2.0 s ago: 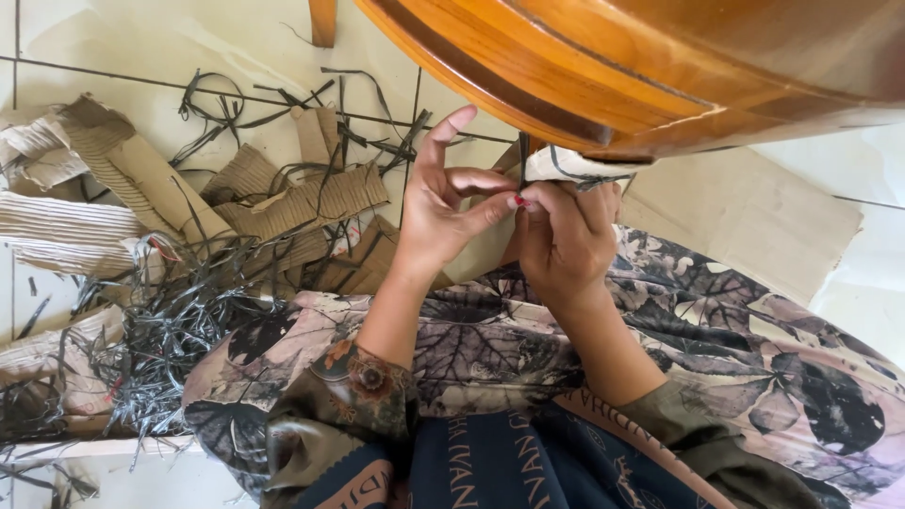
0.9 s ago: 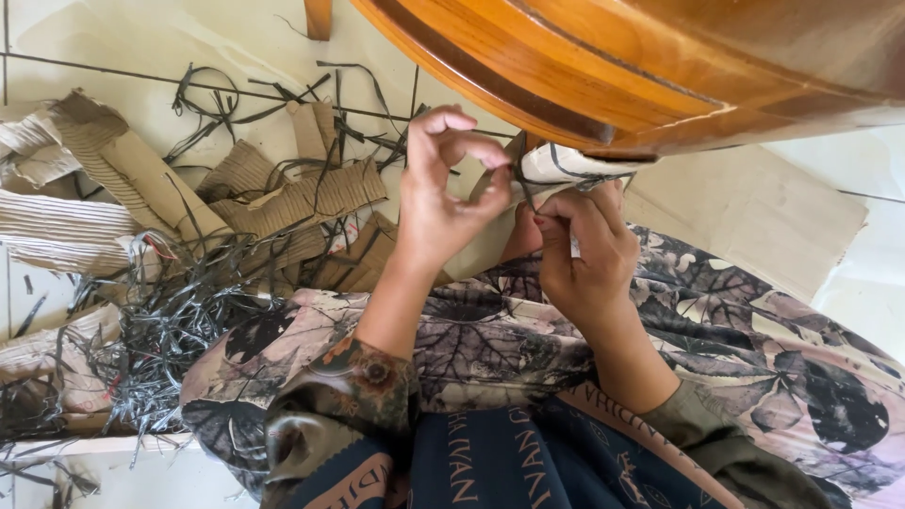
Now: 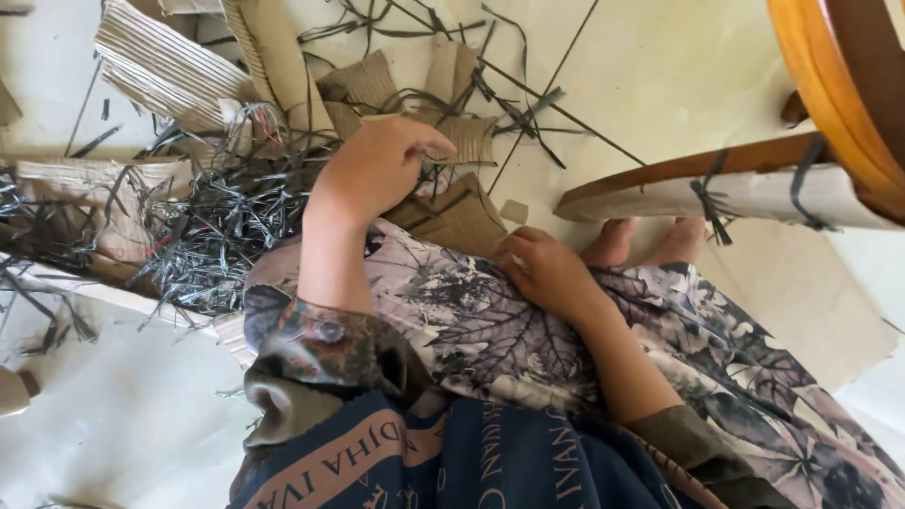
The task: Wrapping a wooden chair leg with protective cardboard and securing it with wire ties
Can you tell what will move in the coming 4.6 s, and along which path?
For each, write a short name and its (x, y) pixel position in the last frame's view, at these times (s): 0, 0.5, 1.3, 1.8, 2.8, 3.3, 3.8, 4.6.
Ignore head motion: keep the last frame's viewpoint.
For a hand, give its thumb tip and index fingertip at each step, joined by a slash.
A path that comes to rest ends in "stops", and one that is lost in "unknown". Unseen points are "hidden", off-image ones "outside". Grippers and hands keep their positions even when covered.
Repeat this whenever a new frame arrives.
black plastic tie: hidden (437, 163) (585, 196) (744, 228) (599, 151) (607, 205) (591, 218) (587, 207)
left hand: (408, 150)/(449, 151) (417, 159)/(442, 156) (542, 192)/(586, 158) (558, 201)/(578, 164) (585, 159)/(591, 155) (597, 208)/(606, 210) (607, 208)/(623, 212) (577, 161)/(586, 135)
right hand: (502, 266)/(502, 258) (493, 273)/(496, 265) (589, 222)/(586, 218) (757, 241)/(761, 238) (659, 197)/(653, 213) (623, 217)/(622, 218) (595, 236)/(594, 224) (596, 227)/(593, 224)

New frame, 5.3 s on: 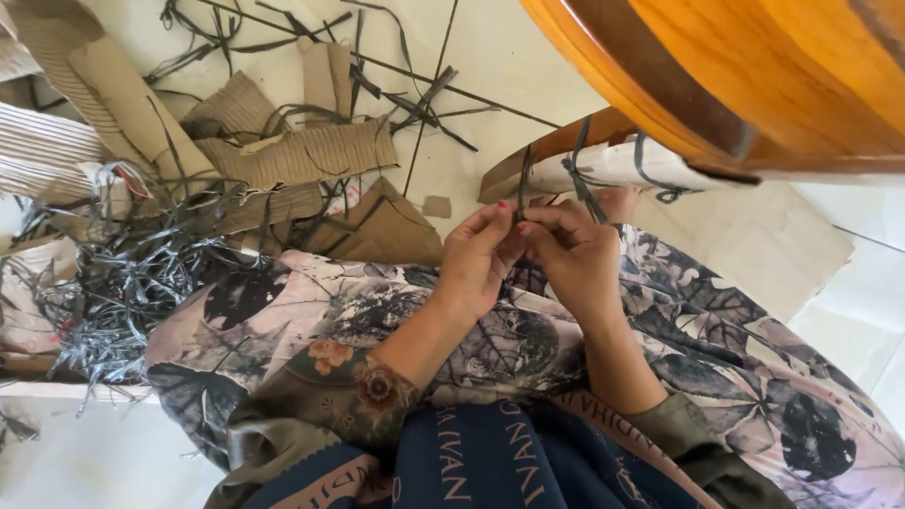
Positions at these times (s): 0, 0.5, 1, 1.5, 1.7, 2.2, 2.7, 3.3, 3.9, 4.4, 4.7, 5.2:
left hand: (503, 203)/(509, 204) (472, 117)/(490, 120) (518, 183)/(512, 166) (522, 180)/(520, 185) (523, 194)/(518, 184) (523, 190)/(517, 182) (516, 190)/(518, 188) (513, 182)/(517, 182) (521, 185)/(519, 184) (515, 185)/(515, 183) (516, 185)/(515, 183) (519, 191)/(516, 186)
right hand: (523, 225)/(525, 213) (532, 226)/(532, 223) (544, 228)/(540, 225) (509, 226)/(520, 221) (504, 221)/(508, 216) (532, 204)/(527, 203) (533, 181)/(535, 181) (533, 188)/(529, 176) (536, 187)/(540, 175) (533, 195)/(534, 179) (532, 194)/(538, 183) (528, 190)/(532, 181)

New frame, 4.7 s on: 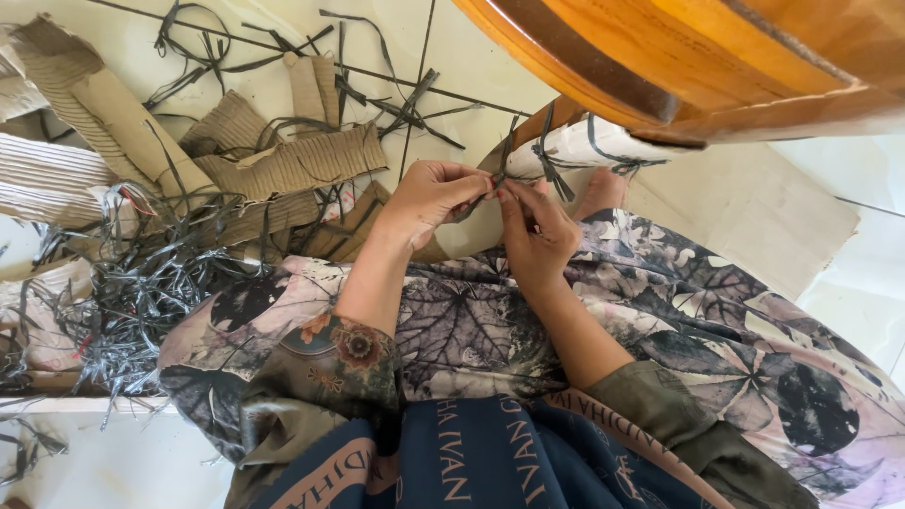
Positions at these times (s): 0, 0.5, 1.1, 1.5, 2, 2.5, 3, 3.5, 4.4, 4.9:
black plastic tie: (499, 178) (493, 178) (495, 178) (497, 175) (498, 170) (499, 178) (498, 177) (501, 175) (513, 203) (513, 203)
left hand: (490, 183)/(490, 181) (493, 188)/(491, 183) (487, 187)/(490, 182) (488, 186)/(492, 184) (474, 187)/(485, 191) (487, 192)/(486, 184) (491, 180)/(488, 177) (491, 159)/(495, 153) (444, 195)/(436, 175) (468, 305)/(462, 311)
right hand: (504, 190)/(508, 179) (501, 186)/(505, 177) (503, 182)/(503, 171) (508, 180)/(503, 166) (504, 188)/(501, 177) (504, 187)/(503, 197) (513, 186)/(507, 192) (517, 197)/(498, 201) (453, 267)/(454, 266) (424, 278)/(417, 272)

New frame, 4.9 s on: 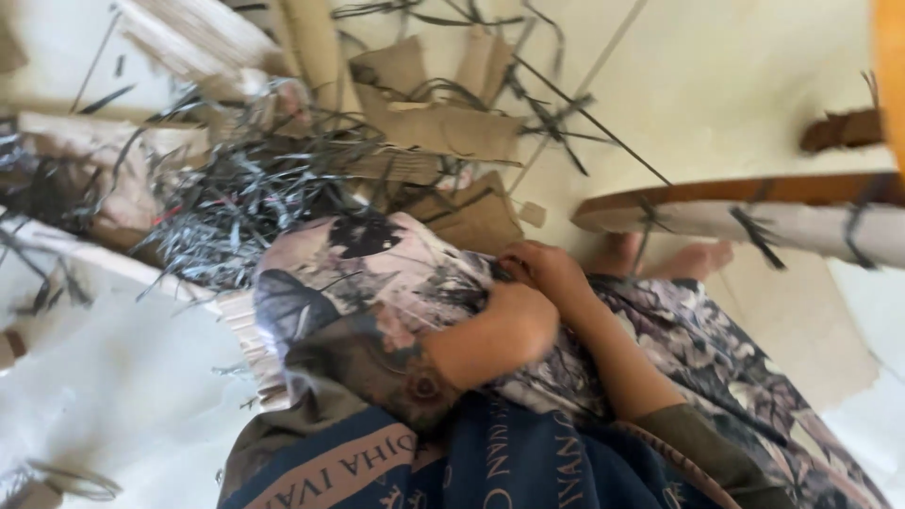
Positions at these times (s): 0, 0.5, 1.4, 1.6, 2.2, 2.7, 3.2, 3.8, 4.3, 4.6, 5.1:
black plastic tie: hidden (436, 205) (425, 146) (521, 155) (599, 216) (634, 238) (733, 243) (609, 189) (598, 243) (600, 240) (591, 234)
left hand: (527, 307)/(515, 309) (531, 304)/(521, 302) (562, 320)/(555, 305) (577, 340)/(569, 320) (626, 243)/(633, 222) (612, 183)/(605, 190) (605, 161)/(616, 141) (598, 192)/(603, 194) (601, 228)/(594, 218) (618, 237)/(602, 227) (610, 231)/(598, 225)
right hand: (509, 264)/(503, 256) (446, 207)/(436, 204) (451, 162)/(436, 137) (533, 187)/(532, 171) (633, 250)/(642, 234) (668, 295)/(664, 286) (736, 243)/(726, 256) (655, 223)/(653, 238) (618, 250)/(615, 250) (594, 255)/(593, 251) (628, 235)/(629, 237)

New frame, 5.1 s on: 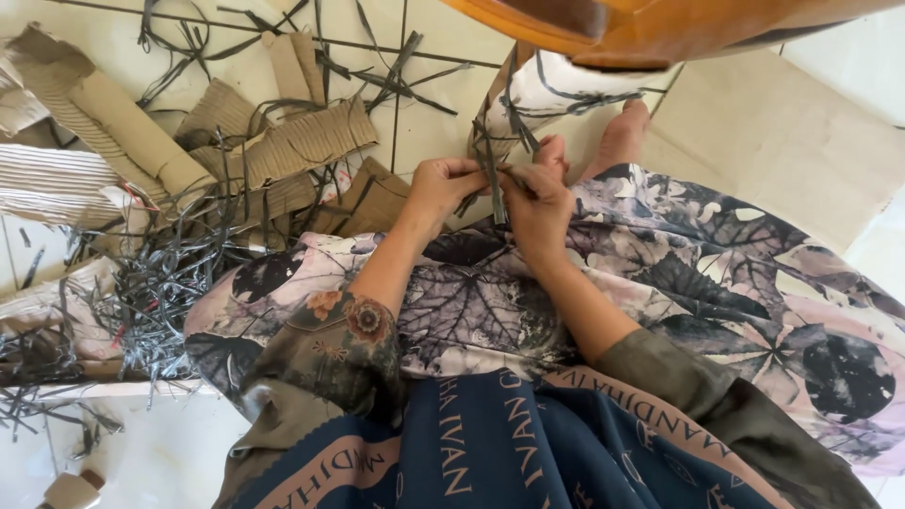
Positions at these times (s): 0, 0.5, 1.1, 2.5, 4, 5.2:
black plastic tie: (478, 189) (482, 197) (485, 196) (518, 152) (502, 157) (507, 155)
left hand: (498, 175)/(490, 175) (494, 184)/(491, 185) (492, 186)/(491, 189) (511, 159)/(512, 157) (499, 156)/(495, 169) (490, 164)/(483, 157)
right hand: (503, 171)/(506, 172) (498, 160)/(496, 182) (520, 161)/(509, 174) (525, 165)/(529, 163) (510, 167)/(511, 155) (514, 157)/(508, 163)

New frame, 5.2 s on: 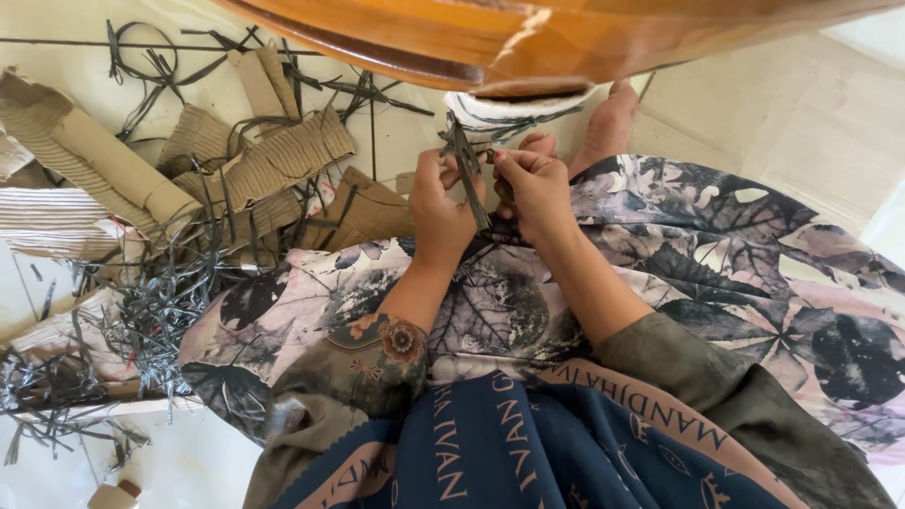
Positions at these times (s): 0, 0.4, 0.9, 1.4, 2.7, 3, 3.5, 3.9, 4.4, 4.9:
round wooden chair: (530, 42) (530, 42) (530, 42) (530, 42) outside outside outside outside outside outside
left hand: (471, 169)/(462, 163) (490, 160)/(479, 153) (490, 161)/(480, 169) (480, 171)/(452, 183) outside outside (256, 47)/outside (402, 57)/outside (253, 148)/(179, 100) (324, 162)/(293, 77)
right hand: (499, 155)/(494, 161) (505, 160)/(497, 163) (497, 172)/(496, 161) (505, 137)/(505, 139) (460, 118)/(477, 98) (449, 116)/(472, 121) (505, 95)/(533, 55) (506, 30)/outside (329, 168)/(350, 55) (452, 135)/(475, 25)

